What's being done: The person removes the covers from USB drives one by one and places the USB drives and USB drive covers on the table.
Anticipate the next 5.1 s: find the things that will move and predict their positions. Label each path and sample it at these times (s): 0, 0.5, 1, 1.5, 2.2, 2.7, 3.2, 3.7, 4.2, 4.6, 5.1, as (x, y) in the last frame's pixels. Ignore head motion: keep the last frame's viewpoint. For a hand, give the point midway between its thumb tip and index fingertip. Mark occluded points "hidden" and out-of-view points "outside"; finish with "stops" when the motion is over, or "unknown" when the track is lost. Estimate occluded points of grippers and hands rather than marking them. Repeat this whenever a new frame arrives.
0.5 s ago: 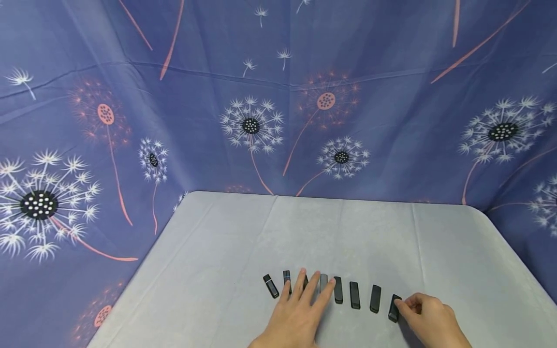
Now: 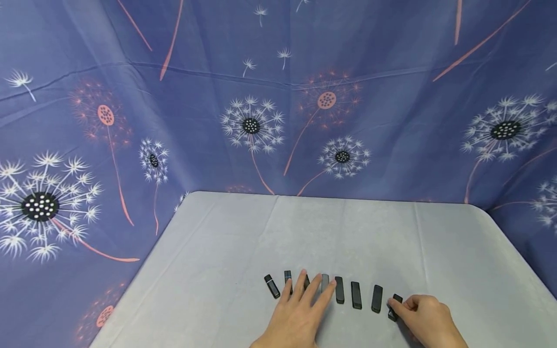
black USB drive: (394, 310) (393, 311) (402, 304) (403, 300) (393, 295) (370, 287) (345, 288) (338, 296) (340, 299) (341, 304) (337, 306)
small black USB cap: (398, 298) (393, 298) (397, 293) (399, 287) (387, 282) (359, 279) (332, 281) (324, 290) (326, 293) (325, 297) (321, 297)
left hand: (345, 319) (352, 322) (371, 323) (388, 318) (383, 296) (360, 276) (344, 274) (340, 292) (339, 299) (340, 306) (340, 307)
right hand: (404, 316) (403, 316) (409, 312) (408, 298) (401, 297) (373, 287) (345, 291) (337, 299) (338, 302) (333, 309) (326, 307)

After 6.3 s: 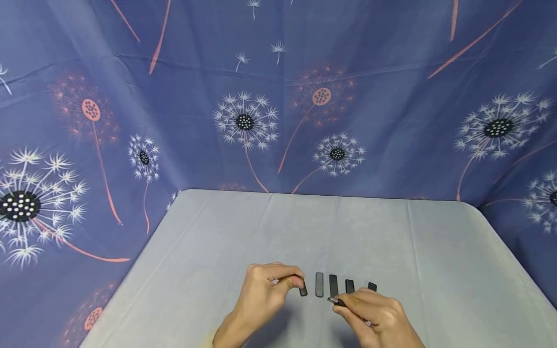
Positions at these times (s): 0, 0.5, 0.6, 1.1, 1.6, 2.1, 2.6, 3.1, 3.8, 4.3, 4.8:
black USB drive: (340, 304) (340, 294) (342, 292) (352, 286) (356, 273) (362, 255) (368, 238) (364, 223) (365, 235) (365, 243) (367, 244)
small black USB cap: (301, 278) (309, 277) (311, 279) (319, 280) (326, 264) (334, 242) (341, 231) (348, 220) (348, 230) (354, 234) (358, 235)
left hand: (318, 287) (323, 279) (325, 277) (330, 278) (335, 264) (342, 241) (350, 231) (358, 221) (358, 230) (364, 233) (367, 234)
right hand: (334, 308) (340, 298) (343, 296) (354, 290) (362, 278) (370, 258) (376, 238) (372, 221) (374, 236) (375, 243) (376, 243)

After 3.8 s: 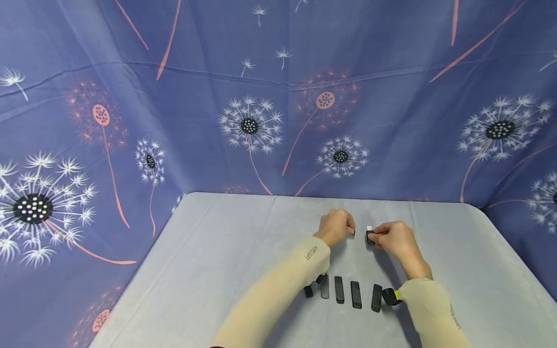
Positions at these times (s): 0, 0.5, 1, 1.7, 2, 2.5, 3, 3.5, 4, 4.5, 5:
small black USB cap: (352, 232) (359, 236) stops
left hand: (362, 232) (369, 235) (372, 236) (372, 236) (373, 235) (366, 234) (370, 258) (344, 267) (324, 283) (314, 289) unknown
right hand: (378, 237) (380, 245) (381, 245) (381, 246) (382, 247) (386, 254) (388, 259) (381, 275) (385, 288) (392, 290) (387, 297)

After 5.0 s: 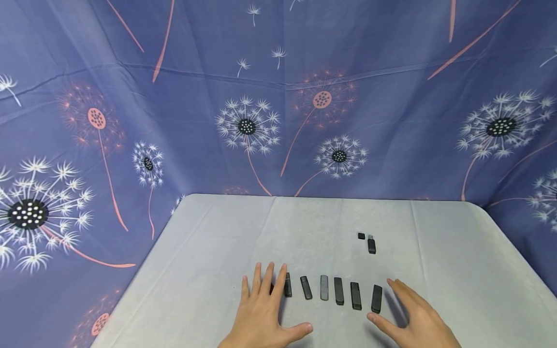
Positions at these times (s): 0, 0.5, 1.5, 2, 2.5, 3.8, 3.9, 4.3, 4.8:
black USB drive: (376, 302) (376, 302) (375, 301) (374, 299) (381, 297) (368, 272) (365, 274) (351, 289) (338, 303)
small black USB cap: (378, 288) (378, 288) (376, 288) (374, 286) (378, 284) (361, 261) (357, 263) (339, 281) (326, 297)
right hand: (387, 298) (386, 298) (383, 300) (382, 299) (387, 297) (371, 276) (367, 278) (350, 294) (337, 310)

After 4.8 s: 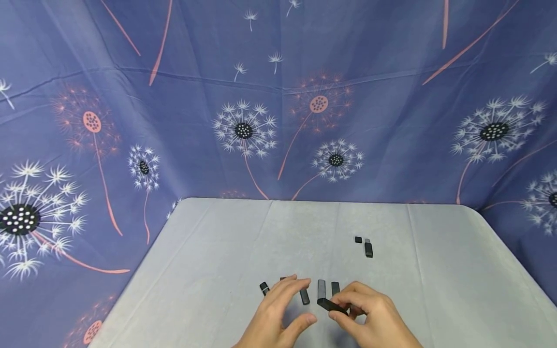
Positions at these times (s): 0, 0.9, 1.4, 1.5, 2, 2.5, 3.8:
black USB drive: (335, 308) (330, 311) (327, 311) (328, 314) (329, 323) stops
small black USB cap: (323, 303) (315, 306) (313, 307) (313, 310) stops
left hand: (321, 302) (326, 301) (329, 315) (329, 318) stops
right hand: (334, 315) (327, 316) (322, 316) (324, 318) (325, 329) (322, 326) (320, 323)

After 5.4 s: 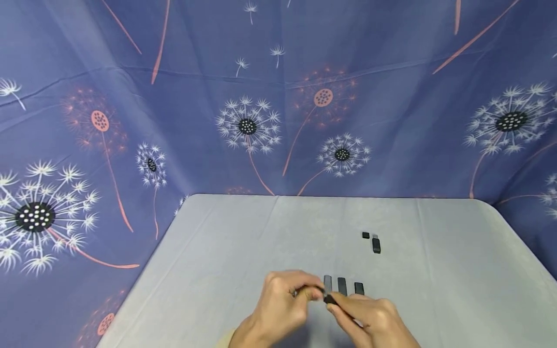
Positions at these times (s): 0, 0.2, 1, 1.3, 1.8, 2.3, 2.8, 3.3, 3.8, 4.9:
black USB drive: (333, 303) (362, 302) (363, 271) (360, 262) (366, 240) (367, 220) (365, 218) (364, 218) (361, 227) (359, 239)
small black USB cap: hidden (262, 249) (302, 253) (313, 245) (325, 222) (333, 207) (337, 204) (342, 204) (344, 219) (347, 231)
right hand: (338, 306) (361, 306) (367, 276) (365, 264) (374, 238) (375, 217) (371, 213) (369, 214) (368, 225) (366, 238)

